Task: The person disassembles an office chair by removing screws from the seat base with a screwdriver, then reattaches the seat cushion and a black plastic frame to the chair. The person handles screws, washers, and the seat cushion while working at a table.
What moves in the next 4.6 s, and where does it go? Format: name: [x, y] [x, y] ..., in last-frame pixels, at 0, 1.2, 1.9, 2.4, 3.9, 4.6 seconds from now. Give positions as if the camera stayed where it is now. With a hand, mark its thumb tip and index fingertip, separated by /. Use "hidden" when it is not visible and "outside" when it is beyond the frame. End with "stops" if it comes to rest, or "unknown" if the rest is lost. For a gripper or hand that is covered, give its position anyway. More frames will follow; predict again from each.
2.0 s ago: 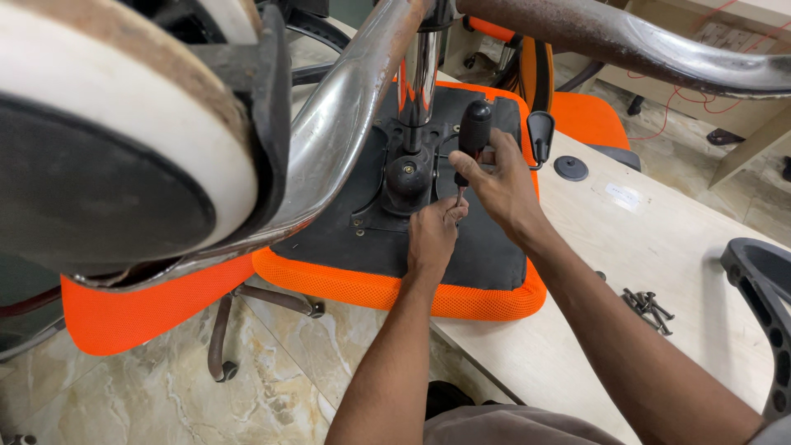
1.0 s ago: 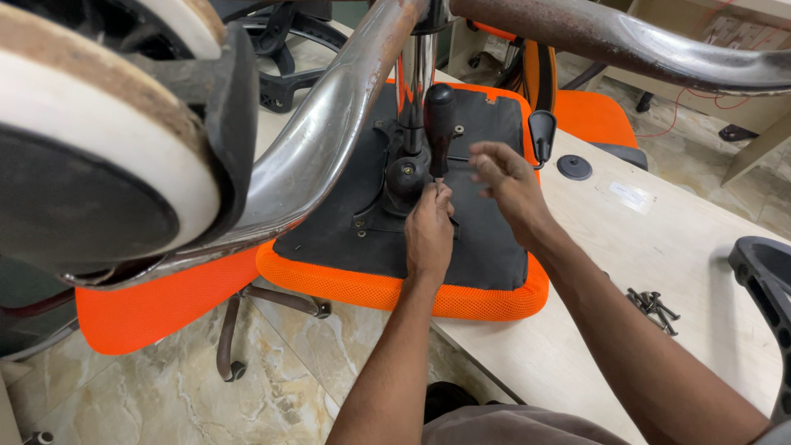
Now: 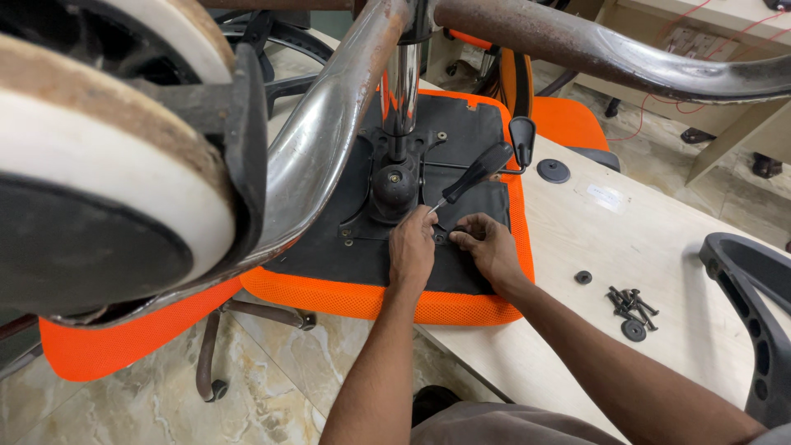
black-handled screwdriver: [465, 184] [501, 226] [479, 191] [482, 205] [357, 186] [409, 176]
orange seat cushion with black underside: [389, 210] [389, 210] [396, 203] [397, 205] [388, 208] [414, 196]
short dark bolt: [455, 232] [565, 267] [563, 258] stops
left hand: [429, 217]/[431, 214] [464, 238]/[460, 243] [458, 220]/[435, 221] [446, 218]/[432, 225] [411, 206]/[376, 201] [421, 206]/[405, 200]
right hand: [451, 234]/[457, 231] [552, 267]/[559, 264] [502, 224]/[526, 231] [500, 224]/[526, 238] [489, 226]/[521, 256] [484, 210]/[489, 203]

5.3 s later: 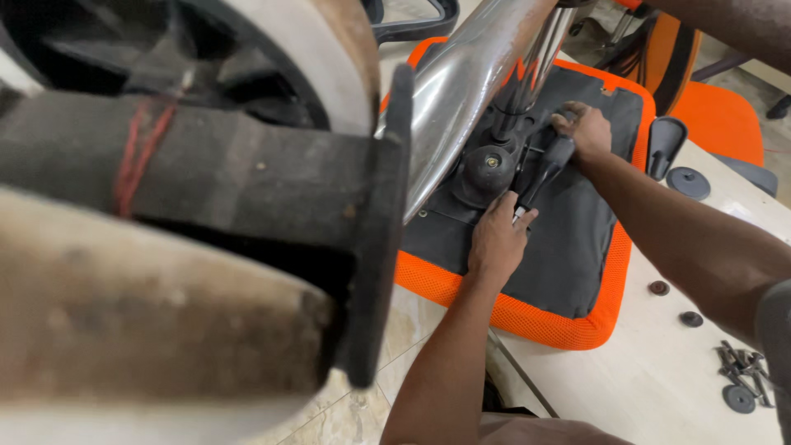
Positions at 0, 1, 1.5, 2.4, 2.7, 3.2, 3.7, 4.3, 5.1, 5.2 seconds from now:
black-handled screwdriver: [539, 180] [535, 186] [533, 187] outside outside [745, 293] [777, 345] [781, 337] stops
chrome wheeled chair base with column and mounting plate: [529, 68] [529, 68] [529, 68] [529, 68] [529, 68] [529, 68] [529, 68] [524, 59] [534, 35] [526, 29]
pile of dark screws: [744, 367] [744, 367] [744, 367] [744, 367] [753, 363] [702, 314] [710, 315] stops
black plastic disc washer: [739, 398] [739, 398] [739, 398] [739, 398] [752, 395] [691, 346] stops
small metal washer: [562, 116] [621, 238] [656, 311] [665, 309] stops
left hand: [533, 212]/[514, 209] [532, 215]/[512, 203] [533, 216]/[510, 203] [658, 335]/[653, 314] [656, 334]/[648, 314] [657, 324]/[644, 317] [664, 321]/[652, 316] [508, 207]/[459, 169] [500, 195]/[469, 164] [502, 191]/[469, 154]
right hand: [554, 118]/[565, 109] [602, 137]/[600, 140] [652, 308]/[659, 310] outside [788, 362]/[783, 368] [725, 302]/[711, 309] [755, 360]/[790, 358] [505, 100]/[544, 67] [480, 42]/[521, 35] [484, 47]/[517, 33]

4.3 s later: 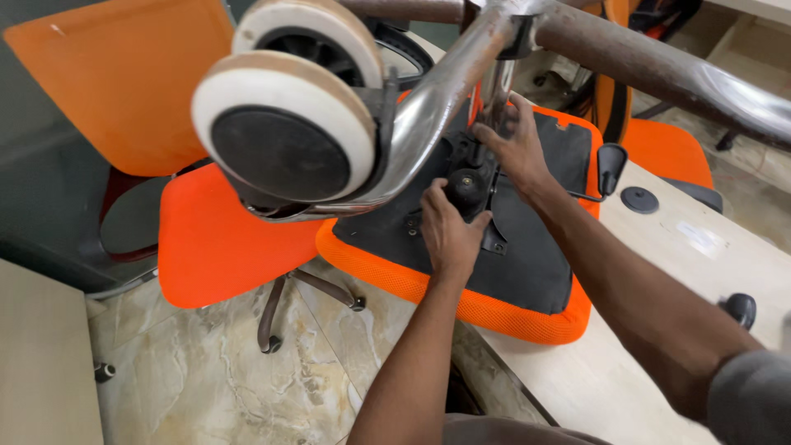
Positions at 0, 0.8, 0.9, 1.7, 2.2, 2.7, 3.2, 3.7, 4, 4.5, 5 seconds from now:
chrome wheeled chair base with column and mounting plate: [494, 89] [500, 70] [492, 65] [623, 67] outside outside hidden hidden outside outside outside
left hand: [490, 213]/[445, 181] [483, 206]/[455, 180] [484, 201]/[454, 170] [567, 229]/[545, 189] outside outside unknown
right hand: [482, 123]/[513, 96] [457, 76]/[491, 70] [461, 80]/[487, 69] [582, 94]/[605, 75] outside outside unknown

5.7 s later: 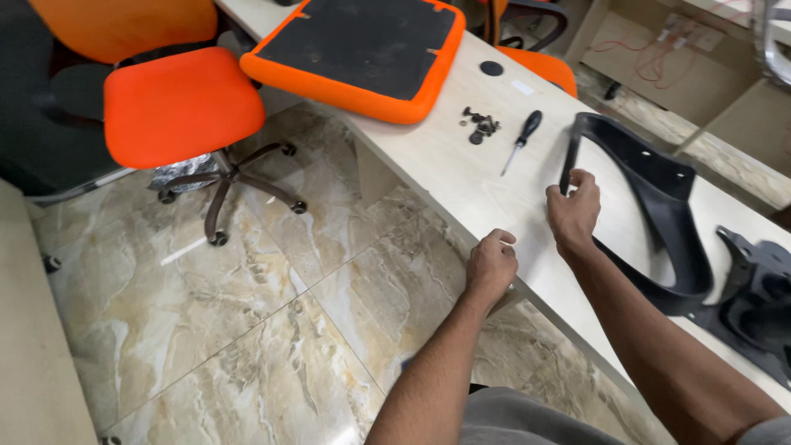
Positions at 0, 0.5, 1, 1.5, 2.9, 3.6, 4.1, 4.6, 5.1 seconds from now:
orange seat cushion with black underside: [358, 47] [358, 47] [358, 47] [358, 47] [358, 47] [358, 47] [358, 47] [327, 33] [338, 39]
orange office chair with armrests: [182, 105] [182, 105] [182, 105] [182, 105] [136, 121] [125, 133] [124, 144] [130, 145] [130, 145]
left hand: [508, 251]/[511, 241] [318, 165]/[319, 157] [120, 92]/[121, 88] [83, 85]/[81, 83] [42, 148]/[6, 146] [34, 179]/outside [33, 200]/outside [153, 137]/[146, 142] [217, 61]/[223, 75]
right hand: [550, 189]/[570, 173] [304, 151]/[304, 153] [151, 85]/[153, 88] [156, 57]/[168, 57] [217, 83]/[231, 77] [204, 92]/[220, 88] [201, 102]/[220, 97] [255, 48]/[262, 65] [291, 55]/[297, 64]

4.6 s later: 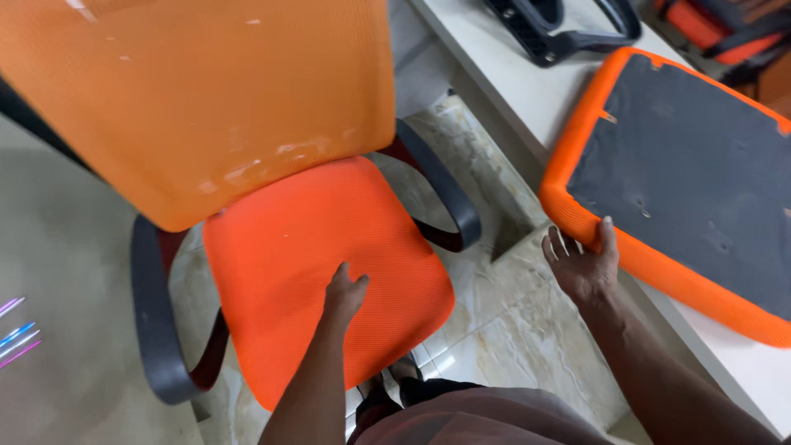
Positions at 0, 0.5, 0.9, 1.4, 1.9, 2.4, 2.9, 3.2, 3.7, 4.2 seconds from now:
orange seat cushion with black underside: [692, 185] [674, 187] [655, 202] [634, 203] [631, 216] [632, 234] [629, 232] [630, 246] [630, 234] [611, 214]
left hand: [366, 276]/[341, 264] [544, 236]/[517, 228] [598, 251]/[560, 244] [625, 291]/[591, 279] [642, 318]/[605, 312] [647, 322]/[573, 305] [645, 315]/[577, 300] [649, 329]/[579, 311] [658, 331]/[593, 318] [597, 257]/[553, 249]
right hand: [609, 223]/[578, 222] [687, 273]/[666, 268] [719, 331]/[706, 328] [749, 330]/[727, 331] [749, 366]/[760, 371] [782, 379]/[781, 376] [751, 388]/[757, 389] [759, 400]/[764, 400] [754, 407]/[751, 406] [712, 373]/[687, 365]

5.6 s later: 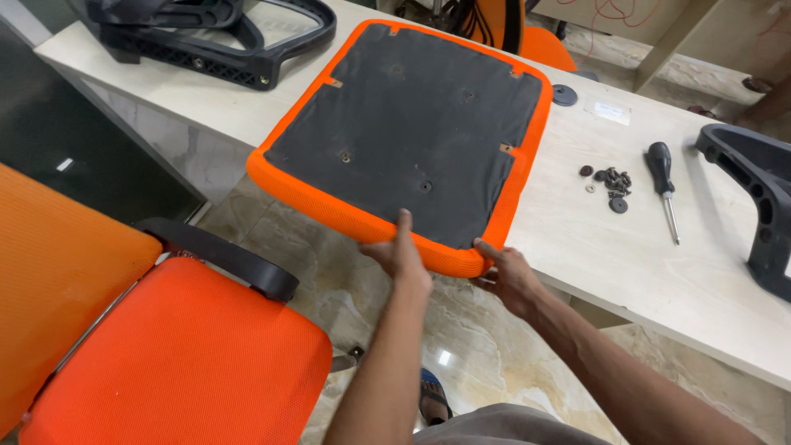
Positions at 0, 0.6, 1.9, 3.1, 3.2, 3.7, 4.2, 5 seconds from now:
orange seat cushion with black underside: [405, 138] [413, 144] [422, 146] [420, 145] [422, 138] [434, 162] [454, 159] [473, 168]
black plastic armrest frame: [756, 198] [756, 198] [756, 198] [756, 198] [756, 198] outside outside outside
left hand: [401, 209]/[363, 229] [374, 229]/[342, 216] [341, 196]/[309, 214] [411, 223]/[363, 229] [420, 222]/[374, 213] [571, 234]/[558, 217] [605, 222]/[583, 206] [731, 328]/[683, 270]
right hand: [479, 240]/[473, 253] [513, 171]/[510, 186] [524, 239]/[527, 247] [519, 251]/[509, 254] [551, 253]/[542, 255] [762, 230]/outside outside outside

